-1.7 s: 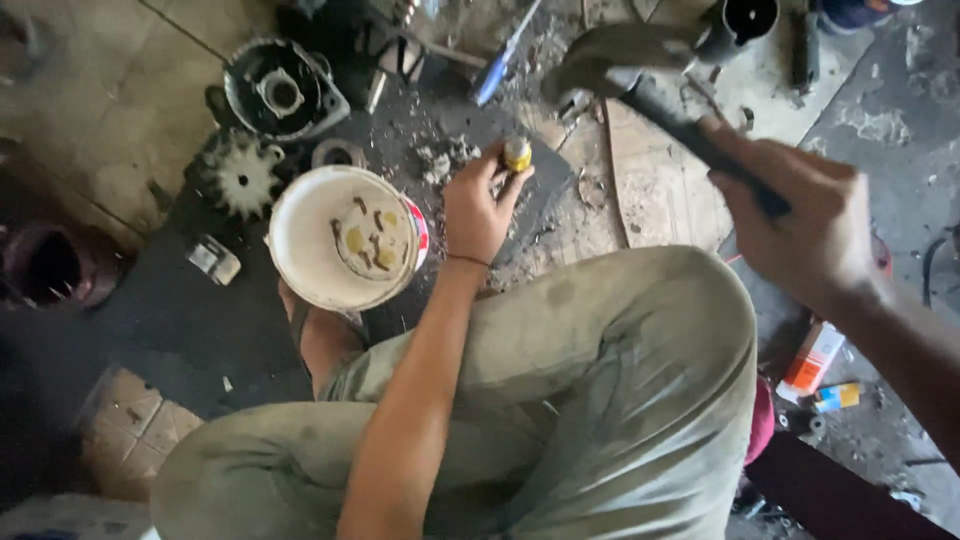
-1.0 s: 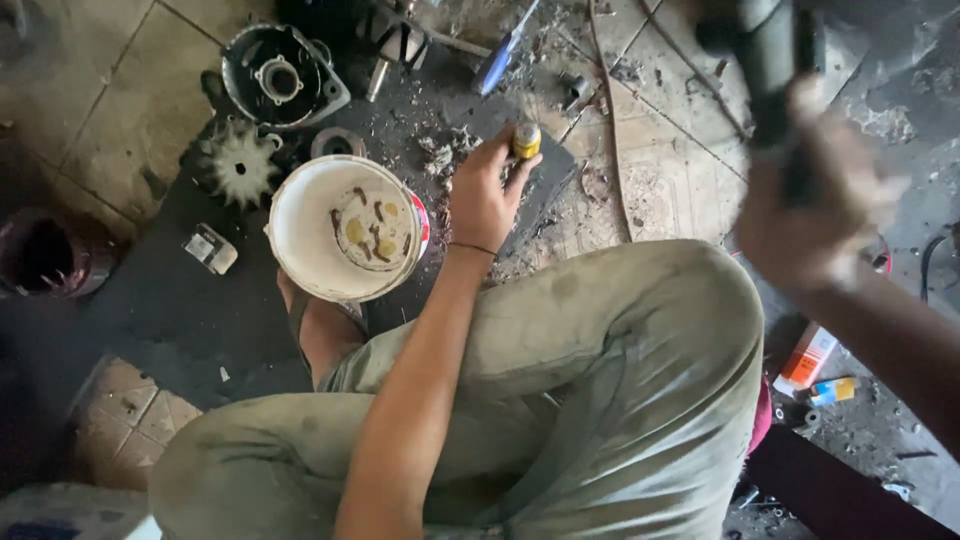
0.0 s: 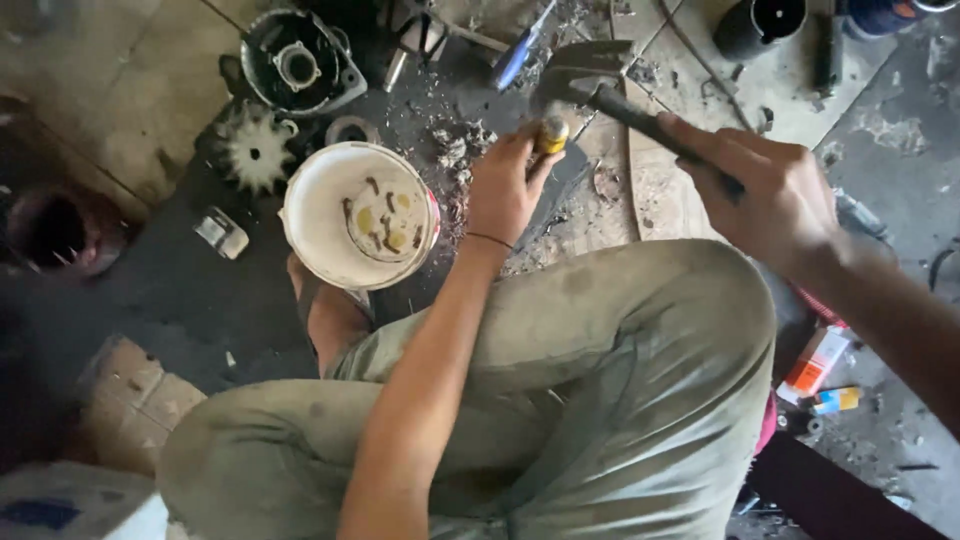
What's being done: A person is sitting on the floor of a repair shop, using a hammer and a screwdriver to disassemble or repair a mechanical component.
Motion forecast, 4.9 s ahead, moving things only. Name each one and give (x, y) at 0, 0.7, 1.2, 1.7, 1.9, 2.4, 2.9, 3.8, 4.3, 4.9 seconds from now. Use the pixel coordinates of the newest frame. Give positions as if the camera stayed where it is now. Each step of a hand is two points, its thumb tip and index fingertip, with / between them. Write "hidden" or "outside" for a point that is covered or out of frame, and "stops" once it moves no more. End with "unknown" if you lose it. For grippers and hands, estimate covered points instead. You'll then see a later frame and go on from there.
yellow-handled screwdriver: (550, 135) (494, 98) (478, 92) (480, 84) (483, 85) (486, 90) (507, 92) (541, 125) (542, 130) (550, 135)
black-handled claw hammer: (630, 116) (653, 164) (649, 190) stops
small dark metal component: hidden hidden hidden (555, 149) (557, 151) (575, 146) (579, 139) (586, 134) (586, 135) hidden
left hand: (551, 151)/(531, 127) (516, 113)/(486, 91) (502, 102)/(463, 82) (501, 95)/(459, 71) (504, 98)/(463, 72) (510, 100)/(469, 78) (533, 107)/(493, 79) (564, 139)/(531, 94) (564, 141)/(532, 98) (568, 142)/(545, 108)
right hand: (692, 157)/(666, 116) (673, 205)/(676, 176) (555, 161)/(533, 139) (560, 160)/(544, 142) (564, 162)/(548, 137) (574, 164)/(573, 146) (567, 163)/(569, 158) (580, 158)/(571, 140) (583, 156)/(572, 137) (581, 159)/(580, 144)

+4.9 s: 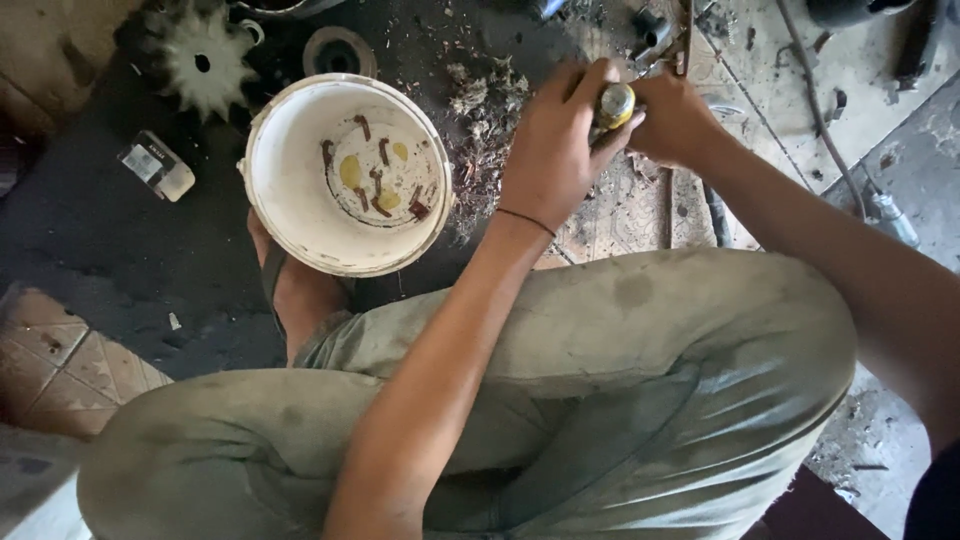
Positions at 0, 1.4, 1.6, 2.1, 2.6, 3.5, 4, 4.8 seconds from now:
yellow-handled screwdriver: (614, 106) (625, 116) (658, 101) (648, 99) (646, 102) (645, 113) (647, 120) (706, 110)
black-handled claw hammer: (713, 195) (713, 195) (713, 195) (716, 178) (721, 174) (708, 165) (709, 170) (949, 117)
left hand: (634, 118)/(615, 70) (644, 128)/(625, 69) (665, 119)/(647, 63) (671, 114)/(647, 61) (662, 118)/(640, 61) (667, 130)/(653, 79) (665, 136)/(658, 79) (698, 126)/(711, 74)
right hand: (619, 133)/(620, 115) (681, 150)/(687, 123) (722, 205)/(766, 188) (706, 233)/(726, 227) (722, 231)/(742, 224) (707, 226)/(726, 204) (706, 229)/(724, 207) outside

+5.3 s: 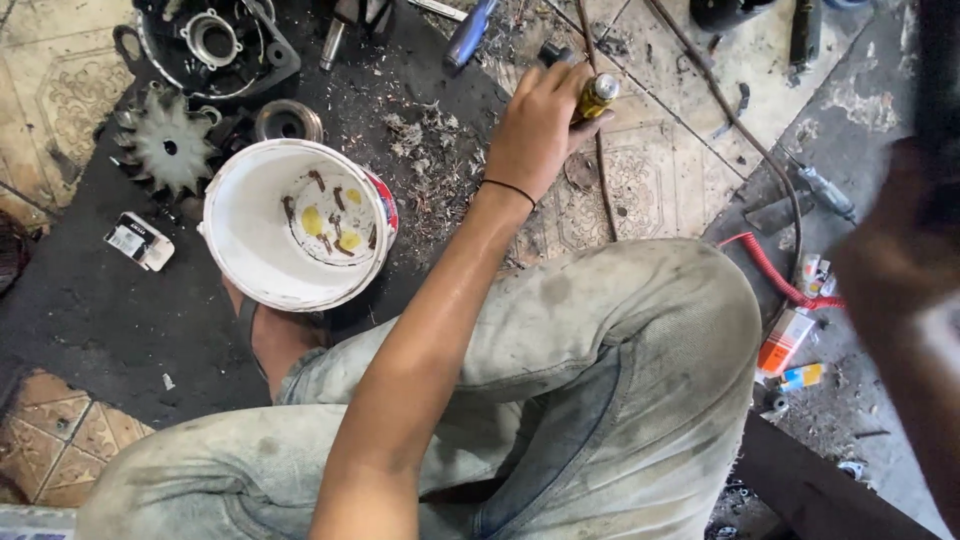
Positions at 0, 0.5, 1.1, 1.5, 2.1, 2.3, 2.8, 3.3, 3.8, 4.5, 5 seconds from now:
yellow-handled screwdriver: (595, 96) (592, 96) (585, 97) (568, 108) (484, 91) (482, 95) (372, 130) (138, 288) outside outside (21, 262)
black-handled claw hammer: (938, 105) (720, 86) (717, 86) (716, 90) (661, 170) (630, 175) stops
small dark metal component: hidden hidden hidden hidden hidden hidden (585, 246) (275, 482) (309, 342) (368, 250) (513, 127)
left hand: (604, 114)/(585, 61) (610, 115)/(586, 80) (613, 113)/(579, 79) (597, 120)/(566, 76) (515, 88)/(490, 87) (497, 85)/(489, 90) (289, 92)/(364, 89) (7, 248)/(98, 250) outside outside outside
right hand: (895, 154)/(889, 151) (780, 177)/(782, 119) (769, 174)/(772, 115) (752, 170)/(763, 109) (666, 218)/(675, 197) (661, 192)/(660, 156) (568, 263)/(576, 240) (286, 494)/(234, 486) (320, 338)/(285, 325) (376, 279)/(351, 226) (516, 148)/(510, 132)

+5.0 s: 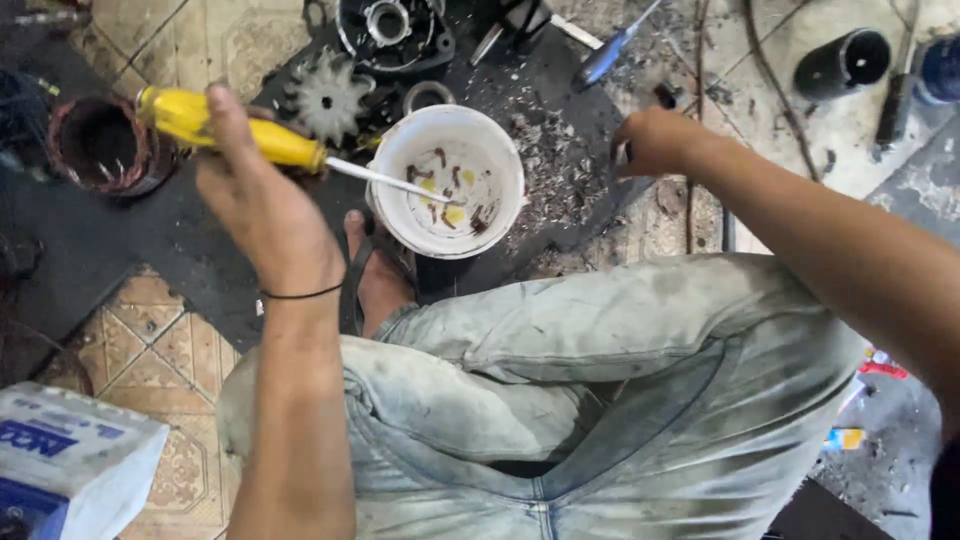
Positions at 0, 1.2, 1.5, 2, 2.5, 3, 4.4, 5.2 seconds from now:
yellow-handled screwdriver: (285, 145) (288, 146) (300, 153) (397, 168) (625, 129) (625, 147) (631, 156) (633, 158)
small dark metal component: (622, 154) (570, 127) (564, 129) (610, 143) (625, 179) (629, 198) (628, 205) (627, 205)
left hand: (209, 114)/(259, 123) (233, 117)/(278, 119) (242, 121)/(283, 123) (403, 176)/(392, 138) (645, 150)/(617, 113) (640, 163)/(621, 140) (640, 176)/(629, 146) (633, 178)/(628, 146)
right hand: (621, 173)/(617, 158) (575, 140)/(566, 139) (573, 134)/(555, 118) (617, 154)/(604, 149) (622, 184)/(625, 174) (617, 197)/(617, 180) (617, 195)/(616, 190) (618, 196)/(617, 191)

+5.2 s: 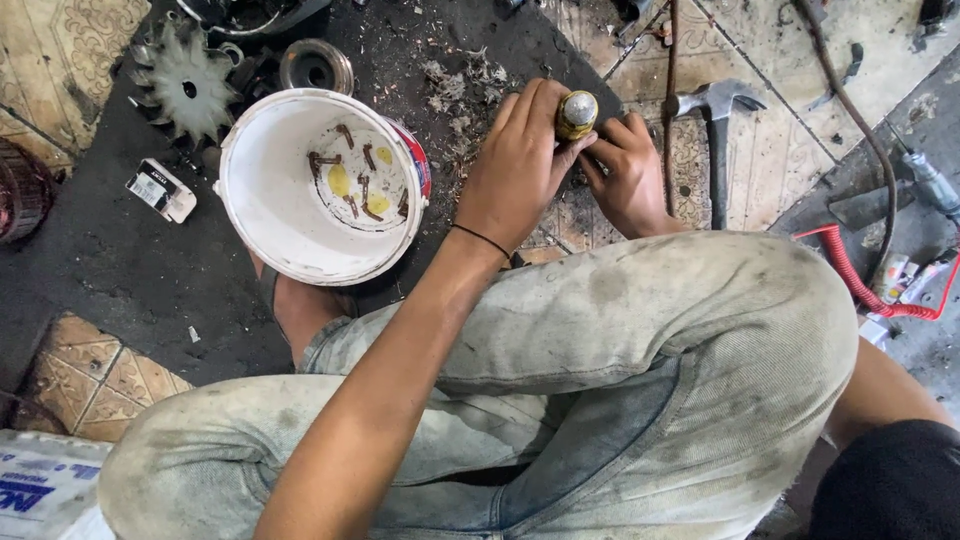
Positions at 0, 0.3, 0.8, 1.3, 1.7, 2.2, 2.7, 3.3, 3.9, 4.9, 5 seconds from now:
black-handled claw hammer: (717, 159) (717, 159) (717, 159) (717, 159) (717, 159) (717, 159) (714, 154) (715, 149) (715, 149) (739, 129) (764, 118)
left hand: (581, 142)/(568, 102) (586, 143)/(568, 101) (583, 145)/(568, 104) (586, 144)/(570, 103) (581, 144)/(565, 97) (592, 137)/(566, 96) (599, 130)/(573, 97) (593, 138)/(566, 97) stops
right hand: (582, 152)/(580, 147) (581, 154)/(578, 145) (580, 155)/(580, 148) (582, 157)/(579, 149) (582, 157)/(579, 148) (622, 144)/(630, 127) (699, 191)/(718, 183) (705, 191)/(726, 180) (707, 191)/(723, 181) (725, 170)/(761, 145) (751, 163)/(792, 124)

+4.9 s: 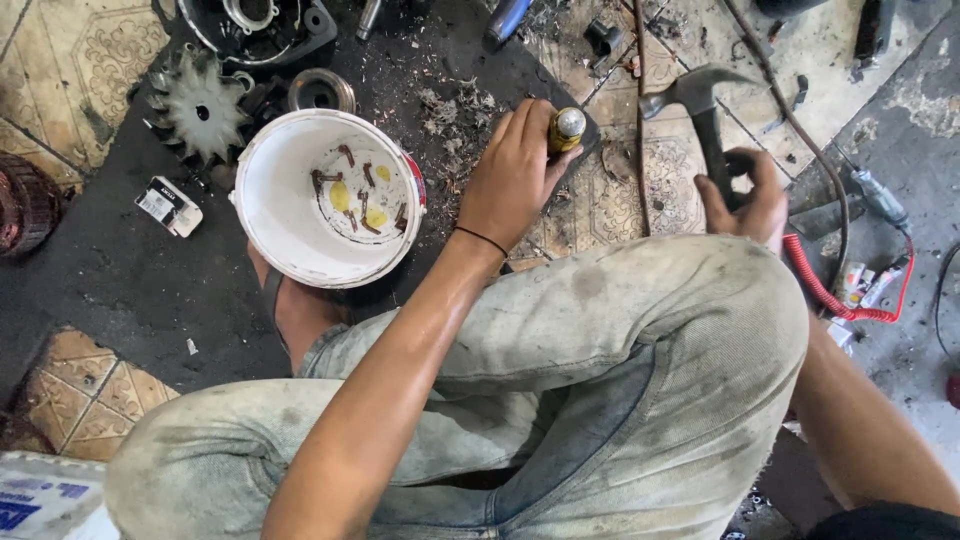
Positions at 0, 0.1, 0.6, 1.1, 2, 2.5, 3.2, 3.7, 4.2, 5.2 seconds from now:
yellow-handled screwdriver: (566, 131) (565, 131) (566, 138) (567, 145) (533, 119) (553, 115) (556, 115) (557, 122) (540, 124) (554, 134)
black-handled claw hammer: (710, 138) (730, 126) (715, 134) (697, 137) (703, 217) (699, 210) stops
small black metal socket: hidden hidden hidden hidden hidden hidden (752, 189) (613, 150) (588, 175) (576, 173)
left hand: (577, 148)/(552, 116) (578, 150)/(552, 116) (579, 153)/(559, 121) (575, 151)/(554, 109) (573, 141)/(534, 111) (593, 133)/(552, 105) (599, 137)/(557, 113) (583, 149)/(547, 118) (562, 141)/(530, 113) (576, 147)/(550, 128)
right hand: (698, 179)/(729, 157) (720, 172)/(755, 137) (758, 159)/(733, 121) (720, 148)/(688, 115) (671, 246)/(683, 224) (788, 248)/(796, 233) (730, 201)/(737, 185) (598, 176)/(596, 151) (578, 182)/(578, 166) (566, 176)/(567, 162)

